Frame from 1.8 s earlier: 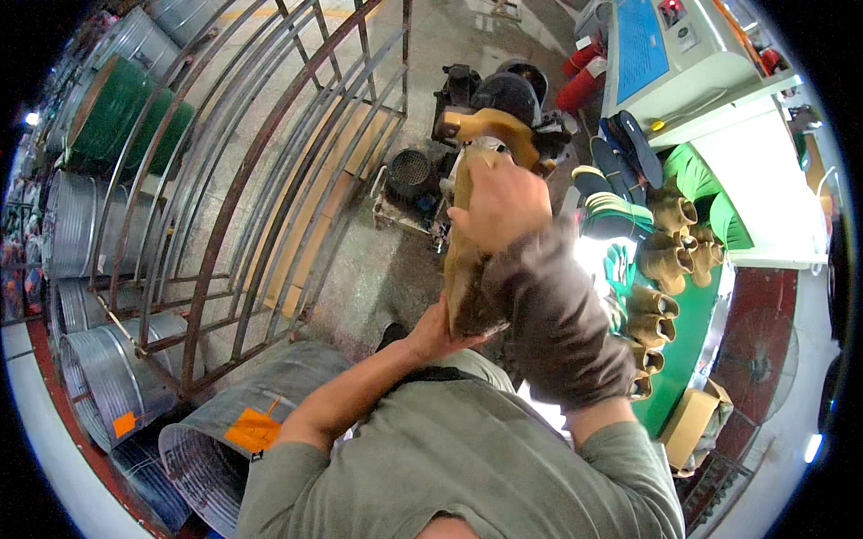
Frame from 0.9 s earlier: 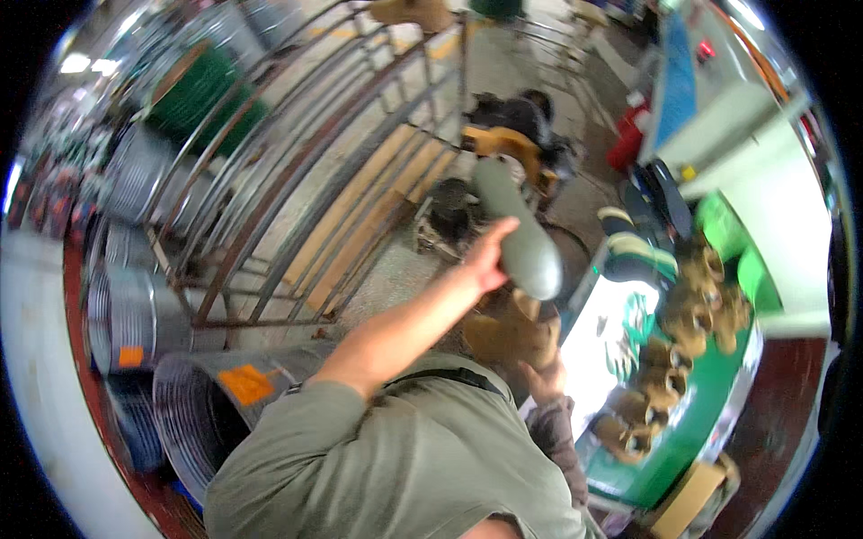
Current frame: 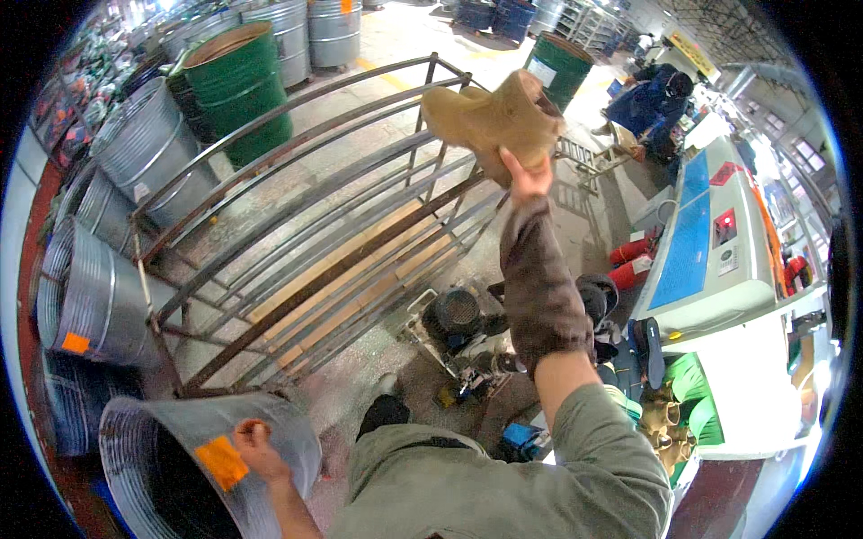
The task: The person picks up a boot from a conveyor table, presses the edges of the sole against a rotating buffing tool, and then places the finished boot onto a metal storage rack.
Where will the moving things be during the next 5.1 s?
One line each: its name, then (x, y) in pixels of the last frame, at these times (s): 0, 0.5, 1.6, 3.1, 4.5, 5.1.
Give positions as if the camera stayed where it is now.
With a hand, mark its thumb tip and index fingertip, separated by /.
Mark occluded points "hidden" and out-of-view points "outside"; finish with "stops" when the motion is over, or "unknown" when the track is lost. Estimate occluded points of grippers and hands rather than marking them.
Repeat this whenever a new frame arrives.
tan suede boot: hidden hidden outside (520, 387) (509, 394) (530, 397)
left hand: (258, 423)/(254, 421) (365, 405)/(365, 394) (546, 487)/(550, 486) (509, 425)/(502, 379) (485, 426)/(489, 374) (512, 435)/(505, 381)
right hand: (503, 151)/(524, 134) (485, 354)/(492, 335) outside (577, 321)/(579, 323) (540, 368)/(560, 342) (562, 338)/(571, 330)

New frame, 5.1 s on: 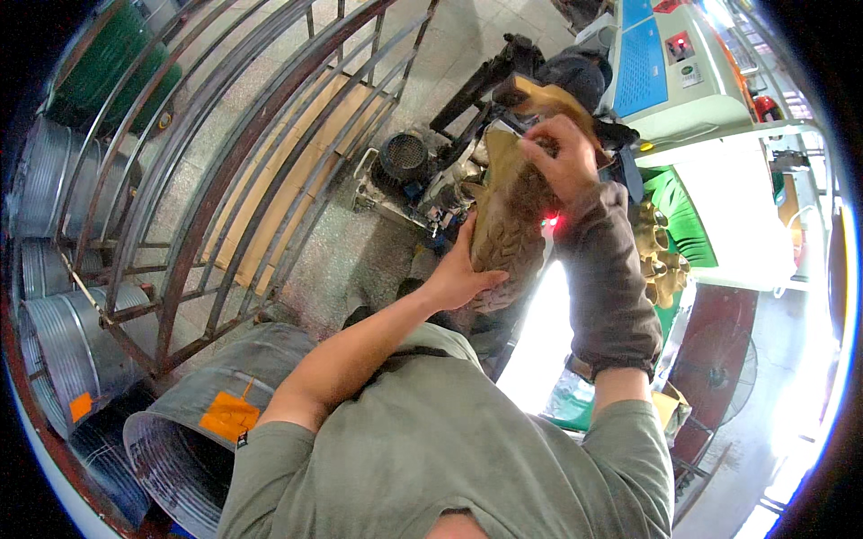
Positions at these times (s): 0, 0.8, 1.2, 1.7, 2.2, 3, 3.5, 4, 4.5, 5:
tan suede boot: (510, 222) (486, 233) (492, 238) (501, 231) (502, 307) (359, 29) outside stops
tan suede boot: (606, 370) (606, 370) (606, 370) (606, 370) (606, 370) hidden hidden (608, 363) (611, 358) (563, 271)
grey-green shoe last: hidden hidden hidden (504, 192) (504, 192) (189, 459) hidden hidden hidden hidden
left hand: (503, 274)/(475, 213) (471, 273)/(458, 211) (456, 300)/(456, 232) (475, 303)/(467, 238) (463, 246)/(472, 252) (198, 464)/(191, 434) (360, 301)/(350, 281) (383, 281)/(390, 262) (510, 292)/(521, 286) (511, 275)/(519, 259)
right hand: (527, 145)/(535, 136) (503, 199)/(524, 167) (512, 227)/(536, 189) (546, 192)/(551, 179) (504, 311)/(514, 290) (414, 43)/(423, 17) (396, 97)/(410, 55) (583, 367)/(599, 369) (607, 360)/(609, 361) (622, 238)/(603, 225)

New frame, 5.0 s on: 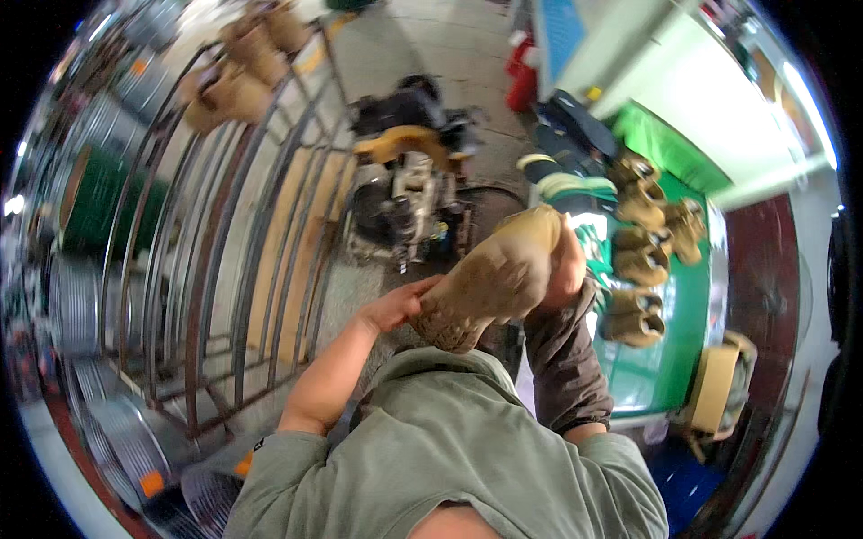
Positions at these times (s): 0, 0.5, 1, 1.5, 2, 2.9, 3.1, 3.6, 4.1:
tan suede boot: (488, 280) (385, 242) (373, 217) (389, 236) (342, 263) (383, 252) (392, 255) (431, 276) (471, 303)
grey-green shoe last: hidden hidden hidden hidden hidden hidden hidden (416, 201) (433, 206)
left hand: (434, 302)/(456, 280) (417, 312)/(387, 258) (398, 251)/(399, 228) (398, 270)/(397, 240) (332, 253)/(334, 243) (429, 289)/(402, 246) (427, 280)/(400, 238) (409, 328)/(404, 290) (435, 205)/(445, 199)
right hand: (564, 215)/(534, 212) (460, 185)/(451, 178) (413, 133)/(422, 125) (408, 165)/(410, 143) (331, 177)/(339, 159) (387, 183)/(423, 156) (379, 175)/(406, 142) (453, 304)/(467, 257) (489, 312)/(493, 287)

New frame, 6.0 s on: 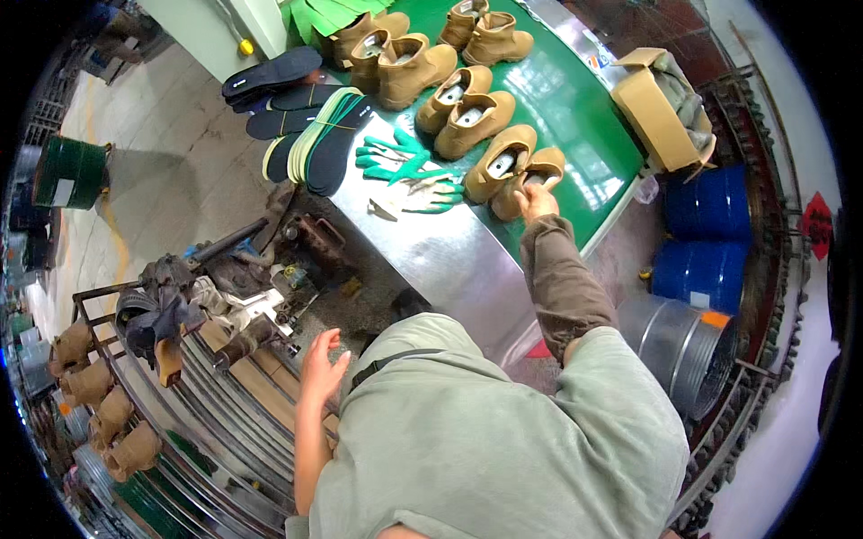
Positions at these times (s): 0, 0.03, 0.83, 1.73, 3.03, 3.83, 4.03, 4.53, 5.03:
tan suede boot: (530, 182) (530, 184) (268, 431) (234, 414) (244, 427) (230, 376) (218, 387) (228, 411) (329, 344)
left hand: (347, 354)/(336, 333) (349, 349)/(339, 327) (311, 450)/(270, 403) (278, 397)/(247, 382) (271, 397)/(248, 373) (280, 357)/(258, 338) (279, 379)/(254, 357) (303, 369)/(261, 358) (339, 370)/(317, 345)
right hand: (516, 194)/(526, 192) (521, 192)/(531, 192) (228, 299)/(234, 308) (173, 351)/(178, 330) (192, 377)/(172, 374) (193, 346)/(173, 322) (196, 356)/(175, 324) (218, 422)/(185, 402) (345, 331)/(318, 286)

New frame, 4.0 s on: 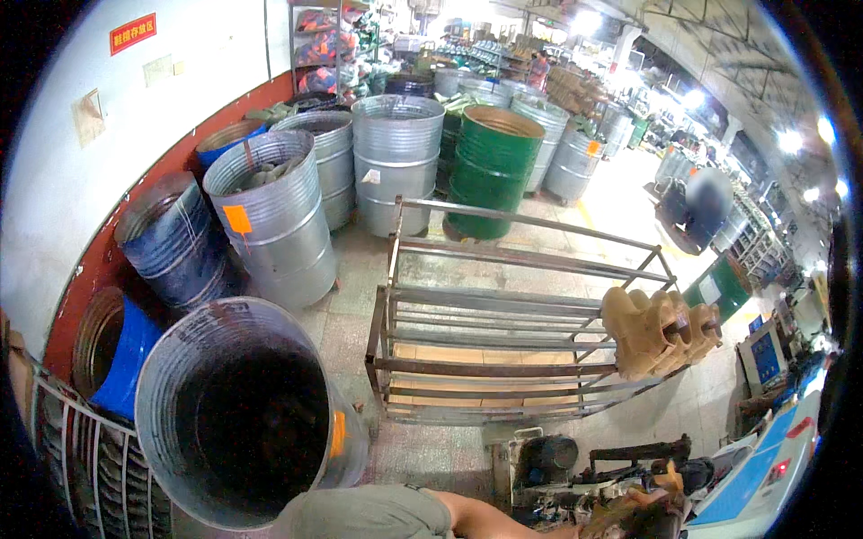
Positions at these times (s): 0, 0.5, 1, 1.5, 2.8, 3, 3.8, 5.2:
tan suede boot: (623, 516) (619, 526) outside outside (616, 332) stops
tan suede boot: outside outside outside outside outside hidden outside (621, 517)
left hand: outside/(592, 523) outside/(583, 522) outside (601, 536)/(603, 531) (457, 476)/(461, 469) (497, 503)/(499, 496) outside (602, 533)/(602, 509)
right hand: (636, 500)/(655, 495) (627, 520)/(648, 501) outside outside outside outside unknown

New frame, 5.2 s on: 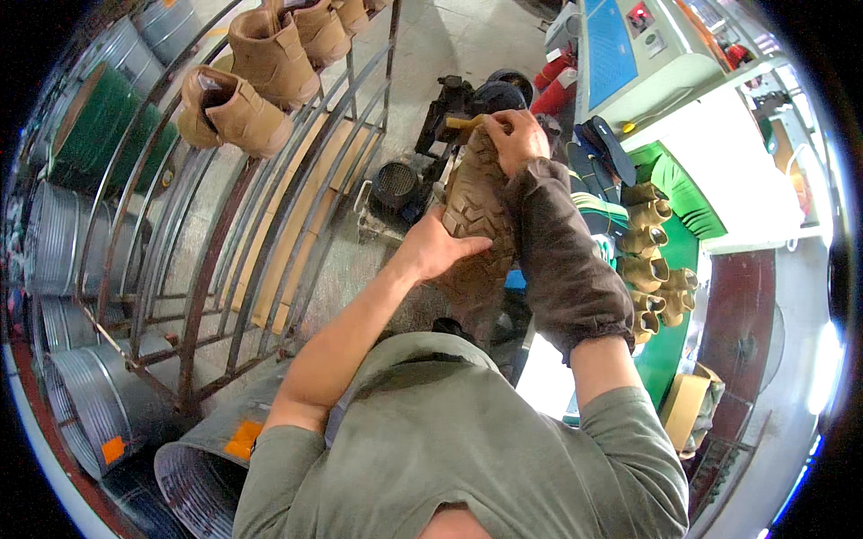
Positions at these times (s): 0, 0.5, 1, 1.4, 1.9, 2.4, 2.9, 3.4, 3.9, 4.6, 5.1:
tan suede boot: (477, 216) (474, 232) (464, 239) (474, 231) (473, 233) (458, 245) (459, 245) (482, 241) (510, 266) (514, 266) (179, 160)
grey-green shoe last: hidden hidden hidden hidden hidden hidden hidden hidden (471, 199) (437, 250) (210, 501)
left hand: (485, 244)/(458, 216) (472, 252)/(456, 223) (456, 263)/(441, 227) (459, 269)/(441, 230) (470, 264)/(449, 226) (463, 263)/(442, 225) (461, 294)/(436, 241) (485, 306)/(466, 264) (447, 301)/(450, 273) (448, 279)/(455, 245) (228, 450)/(213, 439)
right hand: (486, 120)/(495, 119) (477, 148)/(484, 131) (467, 172)/(476, 141) (459, 211)/(481, 158) (471, 146)/(480, 141) (461, 167)/(462, 154) (471, 210)/(480, 195) (478, 211)/(478, 173) (518, 303)/(531, 257) (515, 295)/(514, 262) (226, 191)/(232, 139)

